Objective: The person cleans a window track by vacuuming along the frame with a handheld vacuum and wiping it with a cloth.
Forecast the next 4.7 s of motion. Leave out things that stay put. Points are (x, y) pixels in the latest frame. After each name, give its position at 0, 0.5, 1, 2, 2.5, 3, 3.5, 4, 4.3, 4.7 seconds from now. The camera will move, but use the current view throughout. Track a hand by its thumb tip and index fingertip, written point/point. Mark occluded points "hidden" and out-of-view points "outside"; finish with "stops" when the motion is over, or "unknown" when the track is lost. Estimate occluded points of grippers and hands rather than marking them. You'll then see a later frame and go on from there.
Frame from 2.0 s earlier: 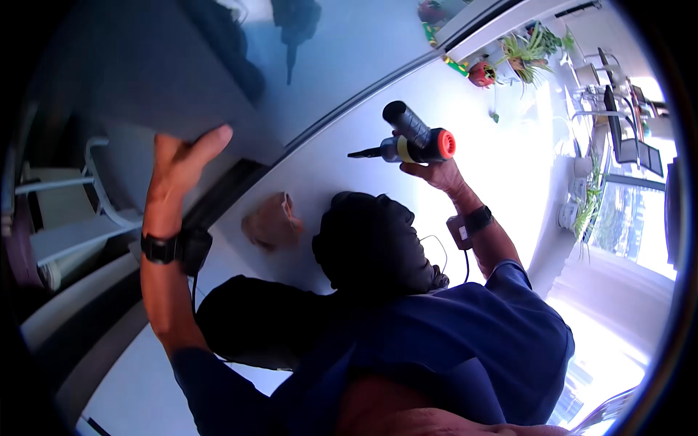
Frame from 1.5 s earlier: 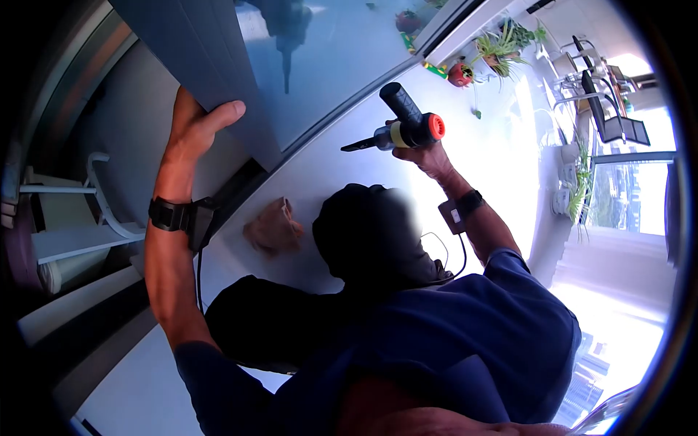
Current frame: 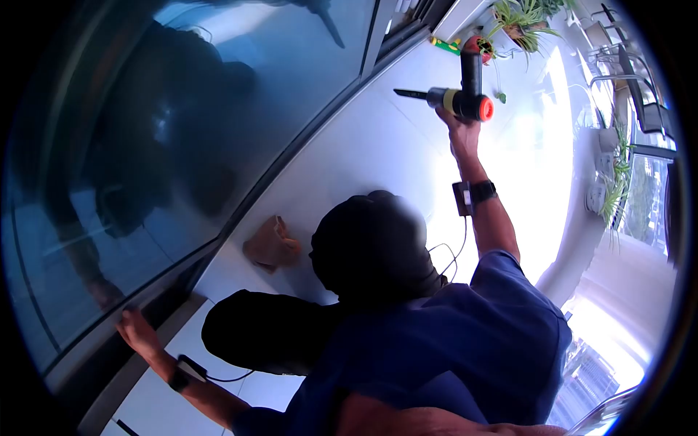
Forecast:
black handheld vacuum with orange cap: (459, 104) (454, 104) (454, 106) (456, 100) (439, 92) (430, 87) (398, 103) (380, 112) (373, 114) (380, 91)
gray-framed sliding glass door: (180, 142) (180, 142) (166, 63) (114, 177) (92, 303) (81, 349) (157, 357) stops
gray and orange cloth: (272, 244) (272, 244) (272, 244) (272, 244) (272, 244) (272, 244) (272, 244) (272, 244) (272, 244) (288, 299)
left hand: (130, 316)/(124, 297) (380, 188)/(404, 148) outside (345, 28)/(344, 2) (320, 80)/(329, 29) (266, 126)/(271, 52) (217, 244)/(186, 170) (283, 309)/(286, 250) (283, 385)/(272, 361) (292, 319)/(264, 292)
right hand: (438, 111)/(451, 97) (436, 111)/(445, 99) (434, 111)/(449, 98) (435, 103)/(448, 91) (419, 104)/(430, 80) (408, 106)/(415, 75) (387, 133)/(384, 94) (376, 144)/(371, 104) (371, 146)/(361, 108) (380, 128)/(366, 94)

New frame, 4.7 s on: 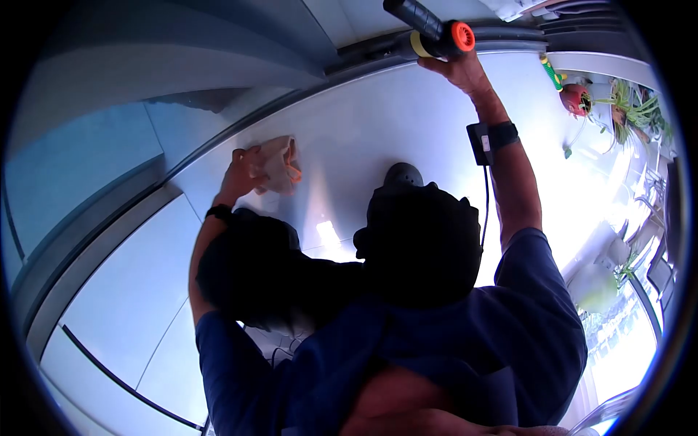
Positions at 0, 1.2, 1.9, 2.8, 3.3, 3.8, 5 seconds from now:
black handheld vacuum with orange cap: (434, 39) (424, 70) (441, 62) (466, 72) (469, 80) (416, 83) (399, 70)
gray and orange cloth: (275, 165) (387, 122) (394, 108) (394, 122) (397, 120) (413, 128) (413, 128)
left hand: (267, 180)/(260, 146) (379, 120)/(388, 103) (387, 115)/(388, 89) (380, 124)/(386, 100) (382, 120)/(386, 99) (377, 122)/(381, 101) (389, 85)/(391, 64)
right hand: (420, 62)/(423, 35) (426, 94)/(432, 54) (446, 87)/(459, 49) (463, 91)/(484, 64) (468, 98)/(487, 70) (415, 100)/(428, 78) (476, 153)/(483, 145)

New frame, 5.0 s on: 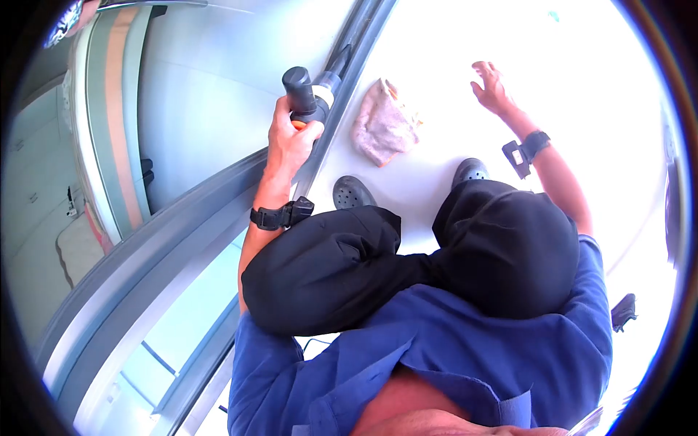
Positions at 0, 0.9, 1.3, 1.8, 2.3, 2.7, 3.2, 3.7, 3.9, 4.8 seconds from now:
black handheld vacuum with orange cap: (312, 102) (316, 89) (333, 62) (331, 28) (325, 24) outside (381, 0) outside outside outside
left hand: (316, 124)/(303, 104) (321, 104)/(302, 91) (339, 73)/(322, 60) (334, 32)/(329, 24) (329, 29)/(322, 16) (366, 5)/outside (389, 15)/outside outside outside outside
right hand: (474, 79)/(472, 64) (476, 93)/(476, 79) (478, 82)/(479, 71) (481, 75)/(482, 67) (483, 74)/(484, 67) (483, 75)/(485, 68) (485, 74)/(487, 68) stops

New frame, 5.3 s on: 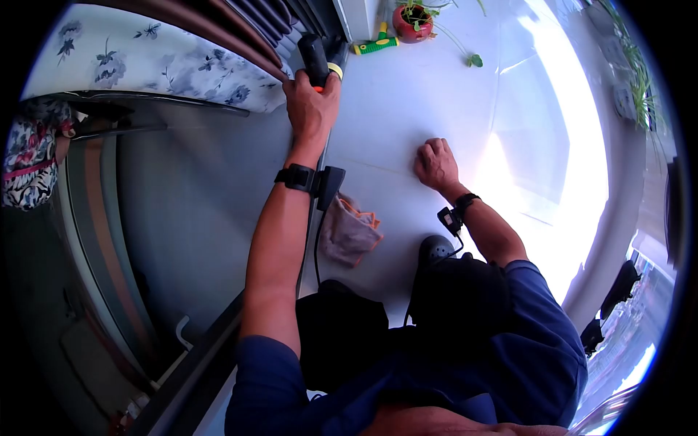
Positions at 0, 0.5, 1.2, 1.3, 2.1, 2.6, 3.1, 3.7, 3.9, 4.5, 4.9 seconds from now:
black handheld vacuum with orange cap: (324, 72) (333, 60) (360, 75) (364, 78) (331, 62) (300, 130) (284, 200) (297, 280) (305, 303) (299, 312) (301, 275)
left hand: (336, 75)/(313, 77) (346, 63)/(320, 61) (377, 86)/(345, 73) (384, 93)/(352, 78) (344, 66)/(317, 67) (311, 132)/(290, 123) (291, 204)/(275, 191) (305, 296)/(286, 287) (313, 319)/(298, 309) (311, 325)/(293, 315) (314, 288)/(294, 275)
right hand: (421, 158)/(421, 151) (422, 158)/(422, 151) (419, 158)/(421, 151) (419, 158)/(421, 151) (422, 159)/(424, 153) (421, 159)/(423, 152) (419, 157)/(421, 152) (418, 158)/(421, 153) (419, 158)/(423, 152) (417, 160)/(419, 153) (349, 237)/(331, 230)

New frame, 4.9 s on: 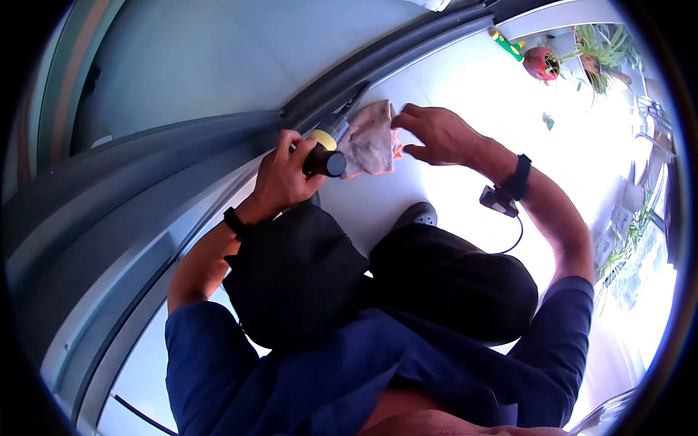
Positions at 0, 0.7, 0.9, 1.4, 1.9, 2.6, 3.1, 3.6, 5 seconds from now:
black handheld vacuum with orange cap: (320, 147) (324, 110) (311, 95) (304, 89) (307, 89) (294, 88) (321, 80) (338, 71) (382, 47)
left hand: (320, 171)/(315, 141) (335, 135)/(312, 105) (312, 140)/(280, 105) (317, 134)/(310, 111) (332, 119)/(319, 96) (331, 121)/(323, 95) (330, 121)/(324, 95) (298, 187)/(319, 169) (355, 302)/(365, 286)
right hand: (405, 146)/(394, 126) (337, 114)/(327, 95) (320, 95)/(316, 77) (315, 89)/(309, 68) (317, 86)/(312, 68) (308, 85)/(293, 66) (334, 83)/(321, 63) (356, 76)/(341, 61) (393, 45)/(388, 37)

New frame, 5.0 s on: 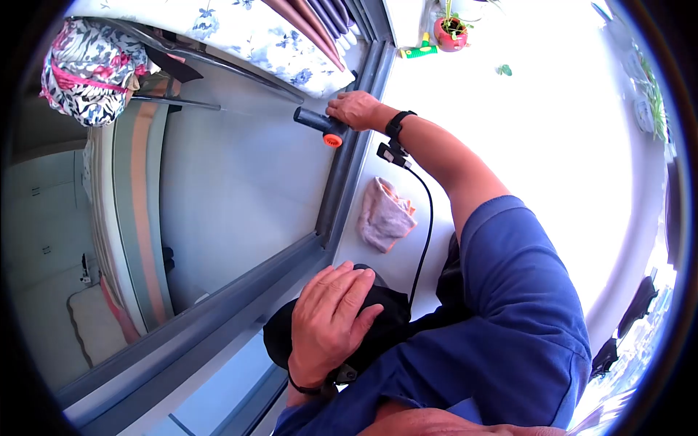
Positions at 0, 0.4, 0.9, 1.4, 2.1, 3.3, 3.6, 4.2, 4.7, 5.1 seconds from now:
black handheld vacuum with orange cap: (338, 123) (332, 107) (318, 102) (323, 116) (332, 108) (320, 100) (306, 96) (327, 103) (333, 106) (335, 104)
left hand: (382, 306)/(370, 276) (378, 306)/(368, 276) (376, 293)/(364, 260) unknown
right hand: (343, 117)/(336, 114) (340, 100)/(331, 96) (328, 96)/(324, 92) (333, 109)/(330, 107) (339, 97)/(332, 92) (328, 94)/(325, 88) (318, 90)/(317, 84) (337, 93)/(330, 89) (335, 94)/(332, 94) (339, 92)/(334, 92)

